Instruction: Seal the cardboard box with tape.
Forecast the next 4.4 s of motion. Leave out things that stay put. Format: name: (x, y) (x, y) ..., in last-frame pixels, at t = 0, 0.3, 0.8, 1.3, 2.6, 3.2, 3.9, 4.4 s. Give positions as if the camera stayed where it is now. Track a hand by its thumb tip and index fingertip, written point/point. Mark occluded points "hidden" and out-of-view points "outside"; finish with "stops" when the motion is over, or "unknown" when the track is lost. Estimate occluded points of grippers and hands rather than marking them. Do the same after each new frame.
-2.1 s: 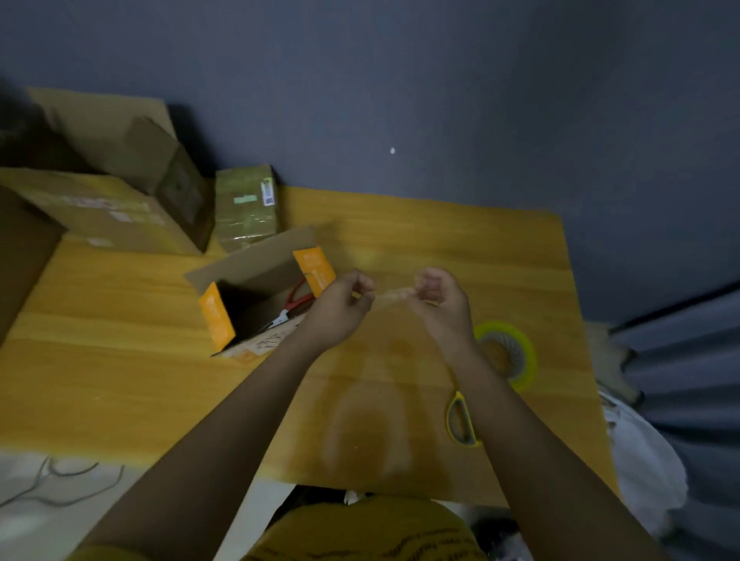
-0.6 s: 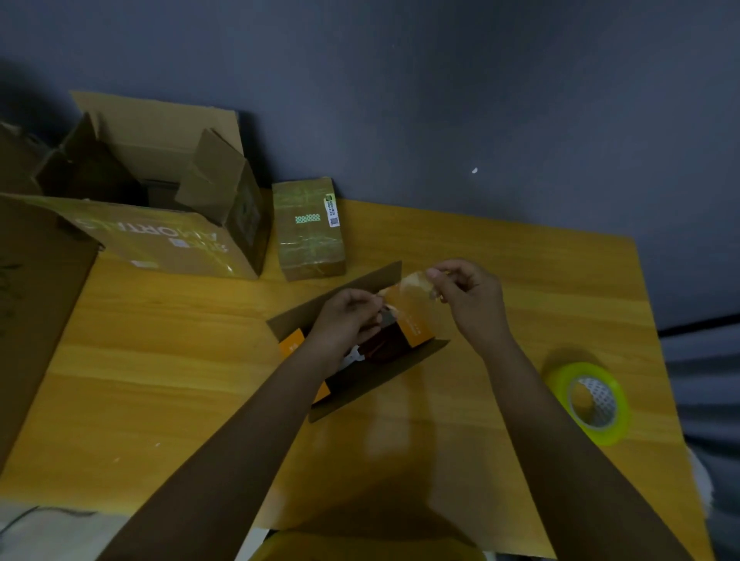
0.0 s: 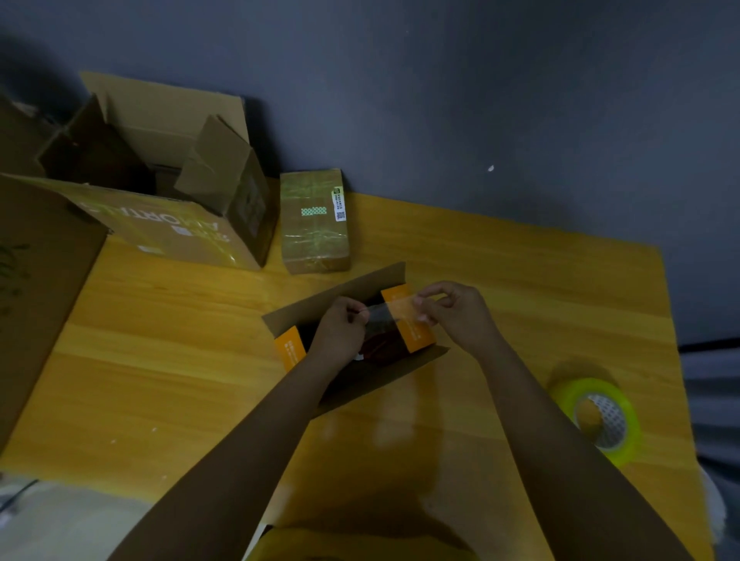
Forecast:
orange cardboard box: (358, 342) (358, 342) (358, 342) (360, 343) (353, 339) (334, 325) (347, 323) (351, 323)
strip of clear tape: (391, 310) (390, 313) (388, 317) (387, 321) hidden hidden hidden (355, 338)
left hand: (363, 305)/(367, 307) (360, 309)/(365, 311) (361, 315)/(367, 315) (361, 316)/(366, 315) (407, 339)/(389, 337) (373, 357)/(374, 306) (342, 363)/(322, 319) (344, 373)/(334, 334)
right hand: (417, 297)/(418, 299) (414, 297)/(415, 299) (406, 299)/(413, 299) (403, 300)/(427, 292) (404, 315)/(378, 306) (383, 352)/(386, 338) (358, 375)/(370, 365) (370, 375)/(383, 361)

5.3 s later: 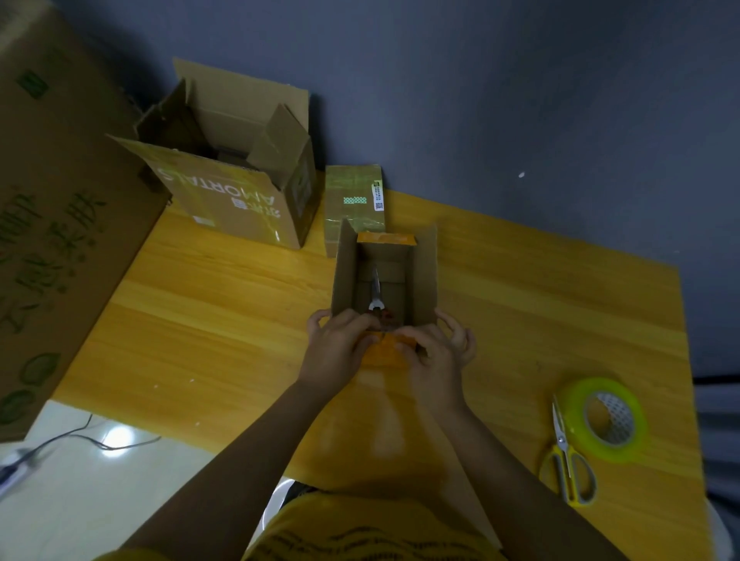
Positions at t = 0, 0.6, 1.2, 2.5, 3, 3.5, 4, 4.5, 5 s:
left hand: (373, 334)/(377, 328) (372, 337)/(375, 325) (374, 340)/(377, 330) (379, 343)/(381, 344) (373, 333)/(382, 327) (388, 297)/(385, 240) (377, 287)/(381, 248) (375, 292)/(367, 256) (376, 307)/(363, 257)
right hand: (396, 340)/(392, 335) (401, 339)/(397, 329) (383, 338)/(391, 334) (381, 329)/(389, 337) (395, 329)/(382, 321) (394, 347)/(395, 340) (399, 348)/(443, 285) (398, 320)/(424, 283) (381, 332)/(399, 250)

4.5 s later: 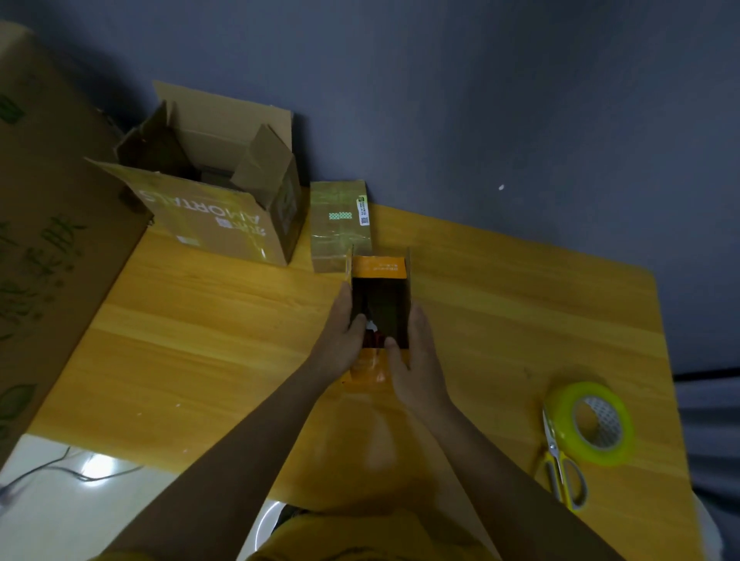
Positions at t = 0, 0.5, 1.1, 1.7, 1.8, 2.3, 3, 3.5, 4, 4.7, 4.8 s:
left hand: (364, 308)/(355, 272) (366, 322)/(350, 273) (379, 320)/(364, 288) (378, 325)/(377, 291) (379, 325)/(378, 288) (393, 331)/(372, 275) (397, 336)/(384, 283) (393, 327)/(380, 301) (395, 324)/(378, 307) (393, 329)/(392, 287) (395, 330)/(394, 288)
right hand: (388, 335)/(412, 297) (371, 347)/(386, 265) (409, 290)/(426, 245) (390, 329)/(388, 293) (386, 329)/(387, 293) (382, 317)/(412, 270) (385, 306)/(405, 257) (385, 268)/(389, 261) (394, 292)/(391, 268) (391, 351)/(409, 329) (391, 349)/(409, 325)

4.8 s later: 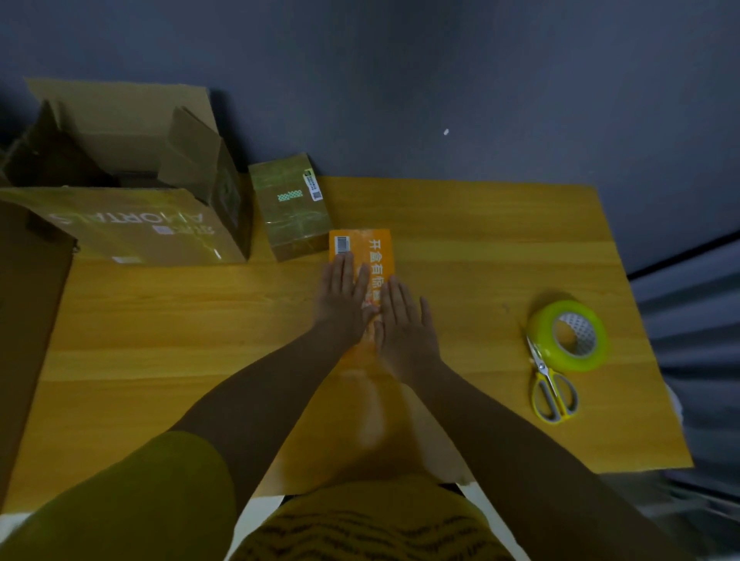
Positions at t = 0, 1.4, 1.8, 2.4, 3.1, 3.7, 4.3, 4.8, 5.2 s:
yellow roll of packing tape: (568, 335) (573, 333) (602, 325) (608, 296) (581, 331) (599, 318) (587, 268) (491, 235) (452, 253)
yellow-handled scissors: (549, 383) (549, 383) (549, 383) (560, 330) (461, 377) (476, 373) stops
left hand: (377, 298)/(366, 256) (541, 344)/(528, 316) (549, 331)/(524, 308) (582, 309)/(577, 315) (476, 344)/(461, 354) (538, 323)/(520, 279) (562, 228)/(556, 230) (454, 178)/(459, 181) (396, 182)/(407, 174)
right hand: (377, 318)/(389, 289) (561, 367)/(551, 343) (591, 351)/(575, 324) (600, 310)/(574, 296) (566, 375)/(565, 340) (594, 332)/(577, 321) (604, 258)/(580, 258) (497, 213)/(498, 219) (450, 217)/(454, 239)

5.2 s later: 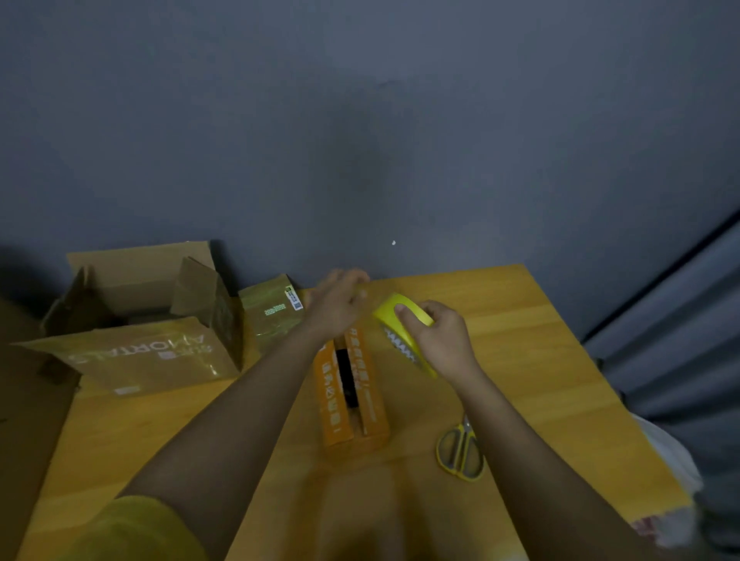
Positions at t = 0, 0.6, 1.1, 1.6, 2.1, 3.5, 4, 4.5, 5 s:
orange cardboard box: (350, 387) (351, 393) (348, 413) stops
yellow roll of packing tape: (407, 332) (398, 342) (373, 314) (346, 280) (347, 253) (418, 394) (386, 410) (376, 407) (374, 406)
left hand: (357, 287)/(365, 280) (349, 342)/(338, 320) (315, 348)/(294, 338) (304, 245)/(305, 252) (302, 183)/(303, 192) (257, 371)/(258, 378) (242, 396)/(243, 402) (258, 394)/(255, 403) (266, 401)/(260, 408)
right hand: (399, 305)/(408, 321) (392, 331)/(400, 340) (377, 308)/(373, 299) (354, 266)/(349, 262) (358, 229)/(350, 226) (370, 363)/(399, 364) (341, 381)/(373, 377) (337, 378)/(364, 377) (337, 379)/(362, 379)

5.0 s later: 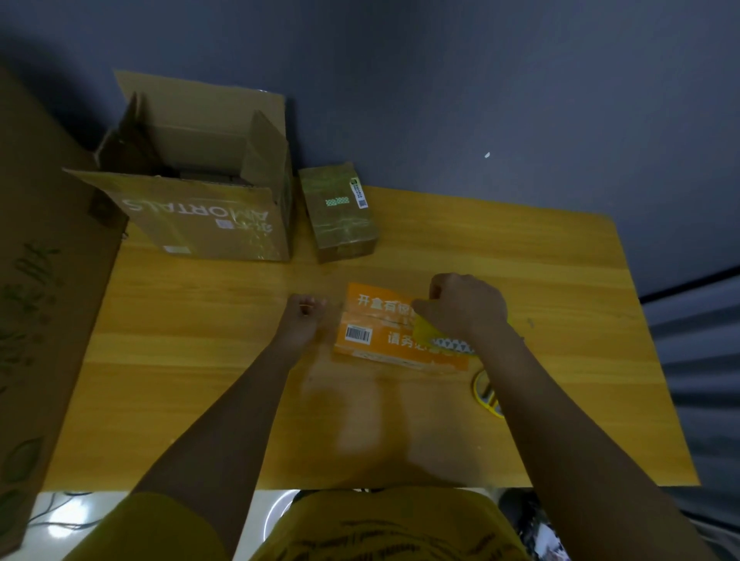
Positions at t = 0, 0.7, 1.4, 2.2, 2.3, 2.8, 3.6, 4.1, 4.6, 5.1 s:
yellow roll of packing tape: (446, 334) (449, 335) (448, 333) (446, 333) (445, 331) (446, 334) (452, 335) (456, 330) (488, 329) (523, 356)
left hand: (321, 298)/(313, 303) (318, 287)/(311, 291) (314, 286)/(306, 293) (333, 302)/(330, 310) (336, 301)/(337, 310) (338, 312)/(336, 307) (353, 290)/(359, 293) (383, 343)/(367, 278) stops
right hand: (413, 297)/(436, 304) (417, 296)/(438, 301) (417, 291)/(438, 295) (415, 291)/(435, 296) (416, 290)/(435, 296) (416, 292)/(438, 297) (420, 293)/(444, 298) (421, 296)/(438, 292) (468, 301)/(485, 296) (484, 322)/(519, 334)

